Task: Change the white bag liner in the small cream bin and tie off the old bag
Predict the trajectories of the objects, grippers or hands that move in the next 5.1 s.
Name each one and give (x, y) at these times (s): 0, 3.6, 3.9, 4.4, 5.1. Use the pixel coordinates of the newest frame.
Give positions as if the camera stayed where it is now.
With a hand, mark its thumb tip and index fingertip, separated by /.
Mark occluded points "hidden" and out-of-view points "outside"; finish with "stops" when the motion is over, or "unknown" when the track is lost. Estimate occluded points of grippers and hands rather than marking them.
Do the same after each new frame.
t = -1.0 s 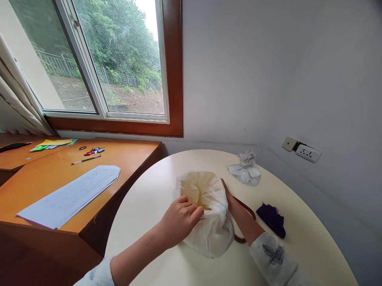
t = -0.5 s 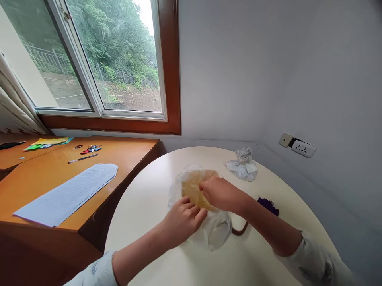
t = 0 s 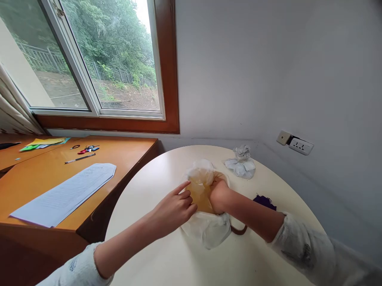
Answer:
small cream bin: (203, 200) (203, 196) (199, 195) (192, 188) (192, 188)
white bag liner: (206, 208) (210, 213) (204, 209) (196, 200) (195, 198)
left hand: (189, 205)/(187, 214) (194, 207)/(193, 214) (193, 199)/(188, 202) (187, 196)/(169, 162) (183, 196)/(163, 166)

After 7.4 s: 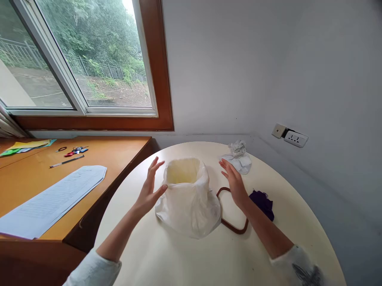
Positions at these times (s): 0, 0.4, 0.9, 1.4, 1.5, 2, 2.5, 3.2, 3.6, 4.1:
small cream bin: (184, 191) (186, 185) (187, 180) (185, 182) (185, 181) stops
white bag liner: (187, 201) (188, 196) (192, 189) (190, 190) (190, 190) (190, 190) (190, 190) (189, 188) stops
brown bin rim ring: (233, 211) (233, 211) (233, 211) (233, 211) (233, 211) (233, 211) (233, 211) (234, 207) (229, 199) (230, 199)
left hand: (169, 185)/(165, 163) (174, 187)/(176, 186) (190, 177)/(188, 178) (178, 182)/(179, 179) (179, 182)/(179, 180) (178, 180)/(179, 179) stops
right hand: (227, 165)/(221, 160) (249, 196)/(243, 194) (239, 206)/(232, 206) (237, 207)/(231, 206) (237, 208)/(231, 207) (237, 208)/(231, 208) (237, 208)/(231, 208) (228, 225)/(225, 222) (232, 217)/(231, 220) (231, 217)/(233, 221)

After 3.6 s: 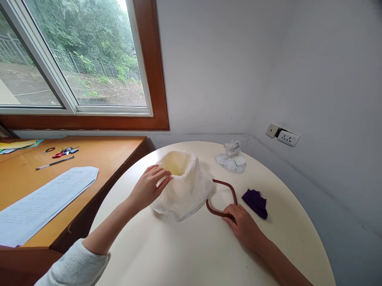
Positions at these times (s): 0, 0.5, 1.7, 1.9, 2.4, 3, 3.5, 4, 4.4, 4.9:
small cream bin: (178, 180) (178, 179) (178, 187) (178, 192) (178, 193) (184, 172) stops
white bag liner: (183, 188) (182, 188) (181, 197) (178, 202) (178, 204) (179, 180) stops
brown bin rim ring: (222, 199) (223, 199) (226, 199) (226, 200) (232, 191) (231, 190) (198, 211) (195, 210) (197, 212) (204, 219)
purple cloth: (255, 203) (255, 203) (255, 203) (255, 203) (255, 203) (255, 203) (255, 203) (252, 199) (230, 193) (191, 203)
left hand: (170, 179)/(172, 178) (170, 179)/(172, 178) (175, 190)/(180, 190) (180, 202)/(185, 201) (182, 207)/(187, 207) (195, 183)/(197, 173) (197, 201)/(197, 189) (188, 192)/(196, 194) (188, 192)/(198, 203) (190, 191)/(203, 195)
right hand: (226, 216)/(225, 219) (226, 216)/(227, 220) (226, 215)/(225, 218) (226, 214)/(225, 218) (231, 208)/(231, 210) (232, 216)/(229, 214) (236, 215)/(229, 207) (250, 202)/(250, 197) (232, 190)/(229, 190) (196, 211)/(187, 204)

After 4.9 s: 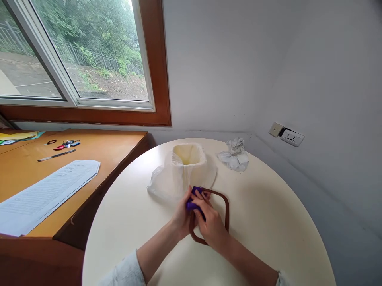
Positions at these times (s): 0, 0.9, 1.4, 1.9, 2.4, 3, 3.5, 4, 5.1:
brown bin rim ring: (209, 216) (209, 217) (208, 217) (206, 197) (193, 190) (185, 174) (188, 148) (187, 152) (186, 159)
purple cloth: (196, 199) (224, 197) (223, 198) (208, 233) (258, 221) (258, 198) stops
left hand: (194, 187)/(206, 192) (204, 206)/(207, 190) (202, 213)/(208, 189) (202, 202)/(201, 183) (184, 182)/(187, 175) (176, 162)/(179, 154) (179, 141)/(179, 133) (176, 151)/(181, 144) (176, 156)/(179, 152)
right hand: (199, 208)/(190, 201) (225, 200)/(217, 194) (224, 204)/(216, 197) (206, 222)/(199, 220) (251, 204)/(245, 206) (245, 179)/(240, 166) (204, 166)/(199, 161) (195, 166)/(197, 152) (195, 160)/(196, 153)

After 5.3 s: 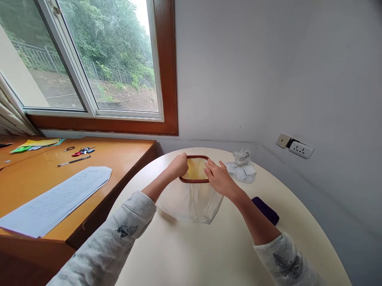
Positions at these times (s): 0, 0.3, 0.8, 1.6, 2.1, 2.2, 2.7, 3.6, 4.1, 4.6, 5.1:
brown bin rim ring: (195, 169) (195, 169) (195, 170) (194, 175) (199, 164) (207, 171) (201, 170) (198, 167) (195, 171) stops
right hand: (205, 168)/(203, 163) (203, 164)/(204, 157) (206, 164)/(204, 158) (207, 161)/(205, 162) (213, 151)/(210, 153) (212, 151)/(209, 152) (211, 149)/(208, 143) (213, 157)/(205, 156) (206, 160)/(200, 162) stops

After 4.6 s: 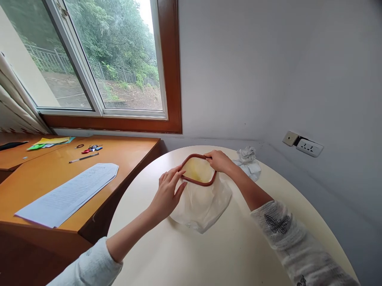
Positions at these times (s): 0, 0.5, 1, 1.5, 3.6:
small cream bin: (197, 188) (197, 188) (198, 188) (198, 188) (263, 200)
white bag liner: (198, 198) (198, 198) (198, 196) (199, 194) (264, 208)
brown bin rim ring: (198, 170) (198, 170) (199, 170) (198, 172) (264, 180)
left hand: (184, 183)/(187, 171) (185, 183)/(188, 176) (195, 188)/(201, 181) (198, 191)/(203, 184) (245, 195)/(247, 178)
right hand: (207, 160)/(203, 161) (208, 160)/(204, 162) (207, 160)/(202, 161) (207, 160)/(203, 162) (293, 258)/(274, 239)

